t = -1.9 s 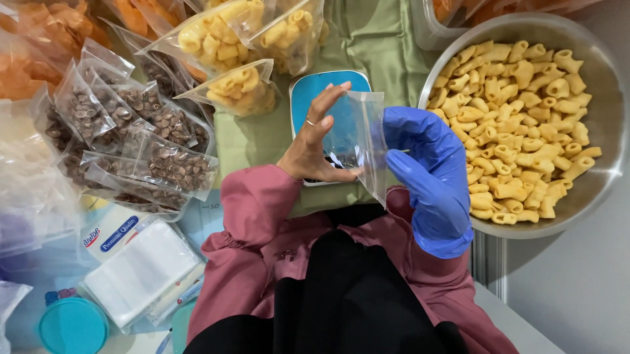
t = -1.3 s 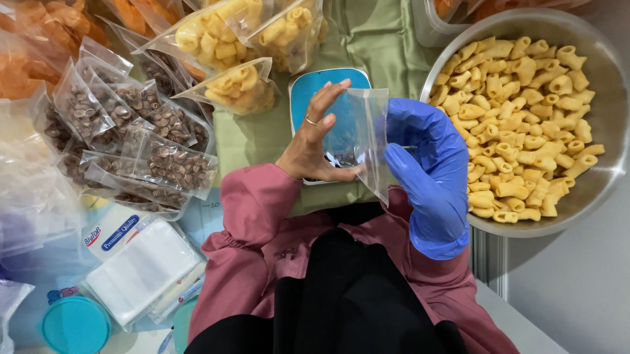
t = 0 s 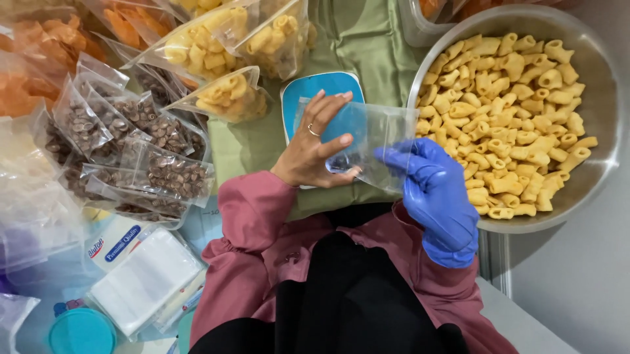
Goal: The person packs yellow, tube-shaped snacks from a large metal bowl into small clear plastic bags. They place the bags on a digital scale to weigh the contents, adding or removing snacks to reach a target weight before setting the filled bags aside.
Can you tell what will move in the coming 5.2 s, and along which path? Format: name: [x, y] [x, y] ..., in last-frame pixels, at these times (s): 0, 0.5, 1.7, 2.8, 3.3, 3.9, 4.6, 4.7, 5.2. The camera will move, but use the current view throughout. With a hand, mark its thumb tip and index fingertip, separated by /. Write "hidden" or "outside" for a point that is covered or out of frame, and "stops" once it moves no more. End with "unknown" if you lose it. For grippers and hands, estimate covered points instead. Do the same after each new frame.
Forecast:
small clear plastic bag: [362, 140] [362, 154] [386, 137] [379, 162] [329, 114] [329, 113] [358, 120] [358, 124] [358, 116]
yellow tube snacks: hidden hidden hidden hidden hidden hidden [408, 107] [357, 119] [352, 123]
left hand: [365, 167]/[356, 138] [376, 162]/[379, 117] [311, 125]/[314, 131] [389, 212]/[406, 123] [355, 145]/[348, 68] [361, 153]/[345, 60] [375, 156]/[382, 73] [377, 156]/[382, 72] [383, 155]/[368, 62]
right hand: [400, 163]/[384, 152] [358, 188]/[381, 153] [423, 198]/[434, 163] [375, 200]/[393, 168] [504, 154]/[514, 109] [460, 148]/[454, 134] [420, 154]/[398, 128] [423, 157]/[404, 123] [458, 123]/[483, 53]

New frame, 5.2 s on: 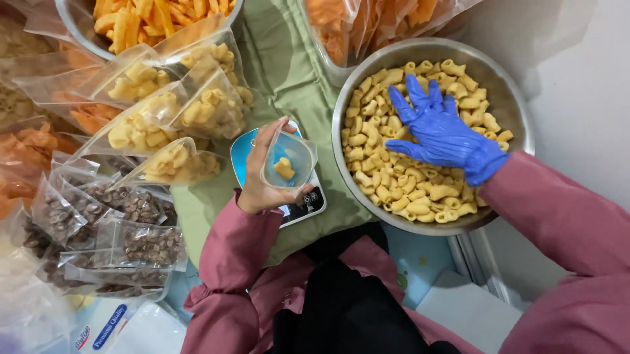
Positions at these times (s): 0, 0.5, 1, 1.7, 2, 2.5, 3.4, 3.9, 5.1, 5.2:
small clear plastic bag: [288, 161] [282, 160] [287, 163] [284, 165] [283, 162] [296, 165] [293, 170] [293, 169] [301, 168] [300, 169]
yellow tube snacks: hidden hidden hidden hidden hidden [358, 146] [288, 172] hidden hidden hidden
left hand: [319, 188]/[285, 118] [314, 189]/[279, 116] [316, 191]/[284, 119] [315, 192]/[282, 120] [314, 190]/[282, 119] [320, 188]/[294, 124] [317, 191]/[292, 127] [320, 195]/[290, 127] [328, 196]/[304, 127] [328, 194]/[304, 128]
right hand: [390, 148]/[391, 89] [401, 180]/[376, 133] [411, 184]/[391, 161] [415, 176]/[397, 160] [414, 167]/[400, 149] [362, 162]/[330, 132] [348, 177]/[322, 137] [425, 187]/[403, 164] [354, 187]/[327, 178] [351, 188]/[327, 181]

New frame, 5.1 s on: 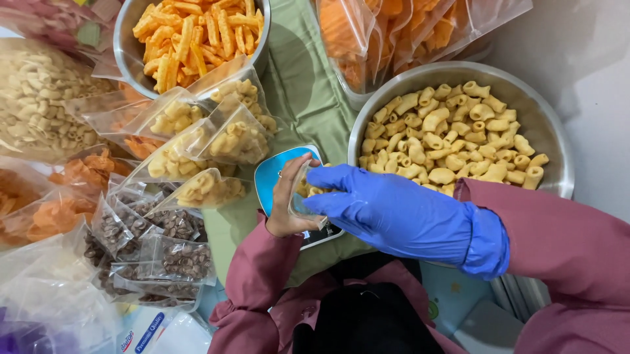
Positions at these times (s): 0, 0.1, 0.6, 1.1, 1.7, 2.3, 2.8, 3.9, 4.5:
small clear plastic bag: [307, 195] [307, 195] [300, 192] [307, 198] [310, 196] [303, 194] [301, 198] [306, 197] [293, 203]
yellow tube snacks: hidden hidden hidden hidden hidden hidden hidden [420, 187] [341, 174]
left hand: [333, 222]/[310, 155] [334, 219]/[311, 156] [331, 225]/[307, 156] [332, 218]/[304, 158] [336, 216]/[309, 155] [334, 215]/[300, 153] [330, 217]/[299, 155] [330, 217]/[302, 158] [330, 206]/[307, 160]
right hand: [347, 219]/[318, 212] [344, 220]/[317, 215] [335, 217]/[303, 205] [410, 201]/[386, 165] [477, 231]/[451, 172] [431, 230]/[398, 189] [430, 212]/[410, 192] [432, 202]/[404, 181] [320, 197]/[299, 175]

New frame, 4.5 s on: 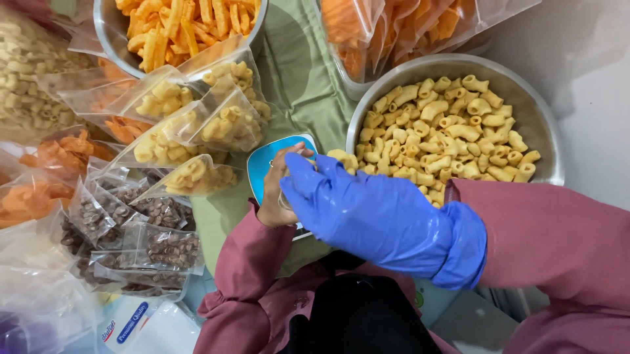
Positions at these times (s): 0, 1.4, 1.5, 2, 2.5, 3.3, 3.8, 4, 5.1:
small clear plastic bag: [288, 192] [297, 199] [297, 199] [295, 181] [295, 180] [298, 183] [285, 189] [259, 190] [278, 179]
yellow tube snacks: [343, 161] [299, 199] [302, 200] [303, 187] [302, 186] [303, 189] hidden hidden hidden
left hand: [326, 195]/[303, 147] [327, 200]/[299, 143] [325, 201]/[299, 143] [322, 202]/[290, 138] [322, 201]/[288, 137] [323, 203]/[295, 143] [319, 204]/[291, 145] [296, 207]/[262, 150] [310, 198]/[268, 138]
right hand: [320, 185]/[298, 162] [325, 201]/[293, 197] [332, 203]/[299, 197] [394, 187]/[372, 162] [388, 183]/[366, 176] [352, 167]/[325, 153] [320, 202]/[289, 196] [375, 162]/[352, 148] [429, 192]/[417, 173]

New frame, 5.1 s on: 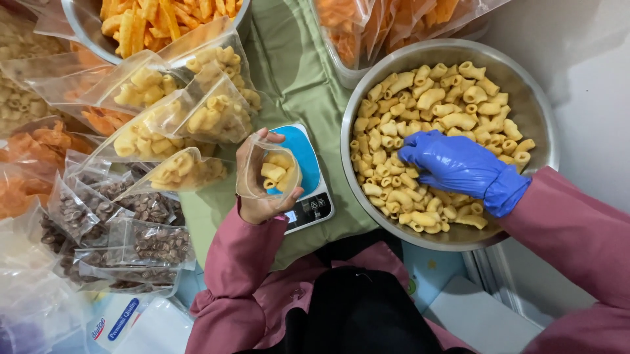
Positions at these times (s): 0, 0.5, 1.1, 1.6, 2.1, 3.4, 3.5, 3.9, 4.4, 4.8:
small clear plastic bag: [270, 171] [276, 169] [275, 180] [273, 170] [272, 170] [271, 169] [271, 170] [271, 178] [273, 186] [265, 167]
left hand: [303, 191]/[258, 127] [307, 187]/[268, 133] [306, 186]/[265, 132] [306, 189]/[261, 129] [307, 189]/[262, 128] [306, 188]/[263, 130] [305, 186]/[265, 133] [308, 188]/[266, 136] [309, 193]/[264, 132] [308, 201]/[237, 129]
right hand: [421, 182]/[409, 163] [381, 151]/[357, 130] [311, 166]/[249, 154] [412, 109]/[388, 85] [411, 123]/[399, 101] [418, 134]/[397, 116] [411, 131]/[382, 106] [288, 180]/[269, 163] [293, 199]/[246, 180] [357, 200]/[330, 176]

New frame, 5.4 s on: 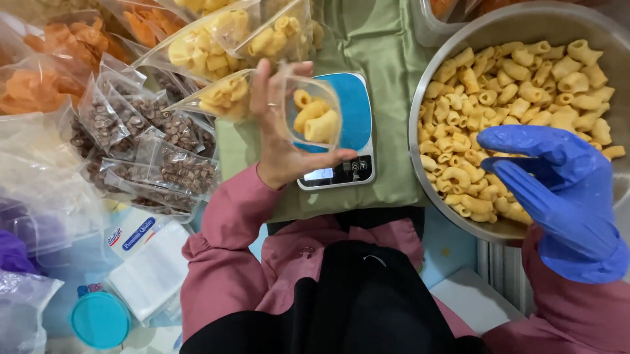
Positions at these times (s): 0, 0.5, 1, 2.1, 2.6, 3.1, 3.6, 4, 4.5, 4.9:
small clear plastic bag: [309, 112] [318, 112] [325, 114] [330, 108] [322, 100] [321, 105] [335, 144] [331, 121] [328, 105] [335, 120]
yellow tube snacks: [321, 125] [325, 124] [330, 126] [338, 114] hidden hidden hidden hidden hidden hidden
left hand: [356, 149]/[271, 64] [350, 166]/[270, 67] [288, 134]/[287, 62] [293, 104]/[296, 84] [301, 127]/[297, 125] [300, 128]/[299, 129] [328, 160]/[313, 111] [336, 150]/[320, 111] [290, 123]/[296, 117] [296, 126]/[297, 125]
right hand: [501, 173]/[501, 141] [401, 192]/[405, 157] [344, 158]/[354, 124] [355, 144]/[359, 134] [351, 121]/[348, 123] [353, 128]/[353, 130] [315, 153]/[332, 116] [317, 142]/[329, 117] [336, 130]/[342, 114] [358, 125]/[363, 125]

